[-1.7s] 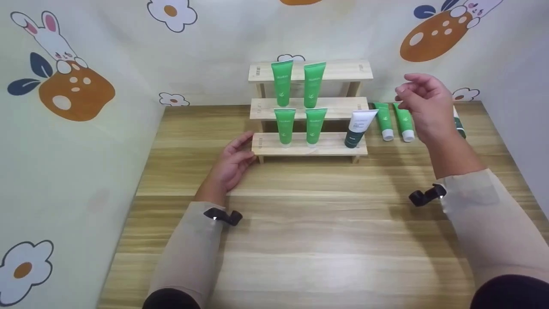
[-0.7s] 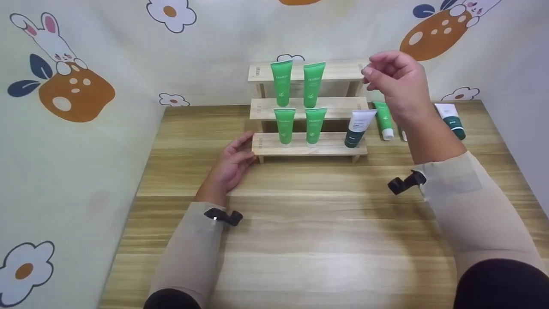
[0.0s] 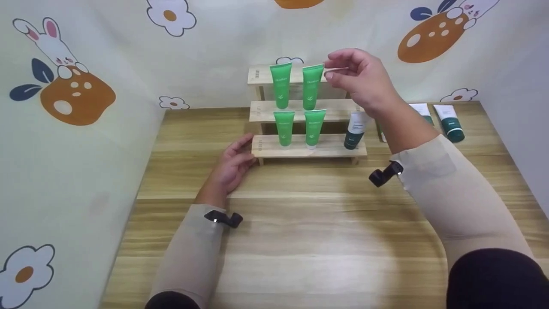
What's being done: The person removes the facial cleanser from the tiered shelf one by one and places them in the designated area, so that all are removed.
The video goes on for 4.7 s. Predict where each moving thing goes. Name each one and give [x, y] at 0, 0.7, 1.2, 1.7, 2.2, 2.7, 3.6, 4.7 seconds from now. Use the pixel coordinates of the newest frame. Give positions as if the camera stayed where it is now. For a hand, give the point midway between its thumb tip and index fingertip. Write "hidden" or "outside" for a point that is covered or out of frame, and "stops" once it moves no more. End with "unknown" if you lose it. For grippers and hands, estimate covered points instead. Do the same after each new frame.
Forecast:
green cleanser tube with white cap: [311, 87] [313, 88] [337, 88] [367, 86] [389, 94] [382, 126] [381, 156] [380, 166]
right hand: [324, 70] [320, 73] [344, 71] [376, 68] [400, 74] [391, 106] [383, 132] [380, 142]

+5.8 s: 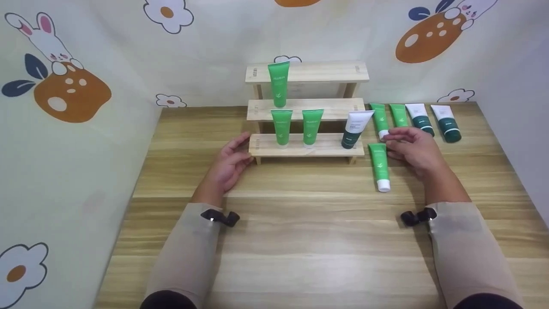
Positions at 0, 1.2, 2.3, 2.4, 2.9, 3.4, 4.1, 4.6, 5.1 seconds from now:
green cleanser tube with white cap: [279, 84] [279, 84] [279, 84] [279, 84] [279, 84] [279, 84] [282, 86] [305, 83] [332, 83]
right hand: [385, 139] [390, 134] [376, 87] [371, 82] [333, 74] [299, 73] [287, 71] [310, 68] [341, 66]

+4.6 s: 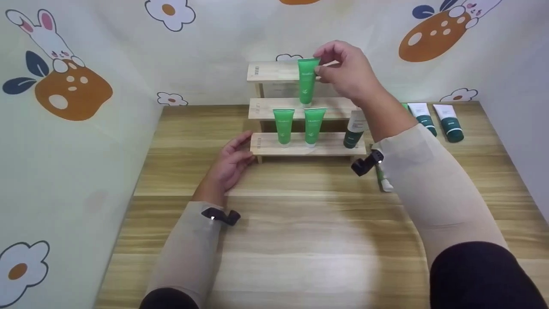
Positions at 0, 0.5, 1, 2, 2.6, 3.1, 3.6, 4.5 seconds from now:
green cleanser tube with white cap: [307, 82] [335, 82] [369, 82] [407, 122] [410, 145] [410, 155] [406, 161] [403, 165]
right hand: [312, 66] [344, 65] [380, 66] [417, 100] [416, 123] [412, 132] [410, 136] [403, 141]

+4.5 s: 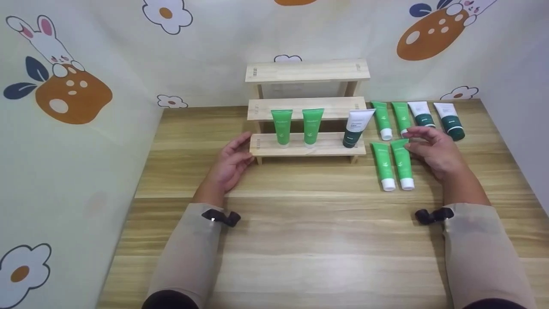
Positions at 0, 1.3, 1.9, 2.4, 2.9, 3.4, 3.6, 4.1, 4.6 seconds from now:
white and dark green cleanser tube: [356, 128] [356, 128] [356, 128] [356, 128] [356, 128] [360, 132] [361, 132] [388, 133] [423, 137]
right hand: [403, 140] [402, 135] [388, 128] [378, 120] [368, 119] [371, 122] [374, 121] [401, 115] [436, 115]

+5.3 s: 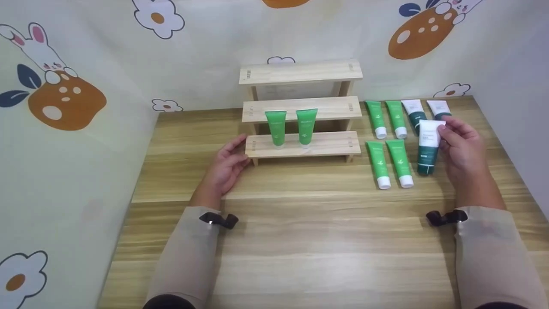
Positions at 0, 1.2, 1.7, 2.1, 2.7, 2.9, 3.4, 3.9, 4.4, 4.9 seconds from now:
white and dark green cleanser tube: [429, 147] [424, 160] [423, 160] [421, 160] [425, 163] stops
right hand: [436, 123] [422, 132] [423, 133] [421, 135] [425, 132] [423, 129] [389, 126] [353, 124] [326, 120] [312, 117]

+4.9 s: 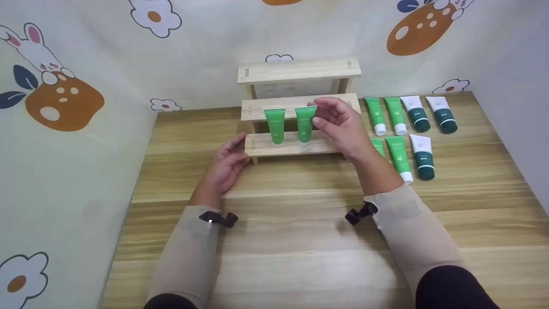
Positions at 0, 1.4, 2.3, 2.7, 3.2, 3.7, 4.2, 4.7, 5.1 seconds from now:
green cleanser tube with white cap: [305, 124] [337, 125] [420, 124] [444, 132] [449, 147] [447, 153] stops
right hand: [311, 114] [343, 114] [432, 100] [455, 107] [454, 119] [448, 127] stops

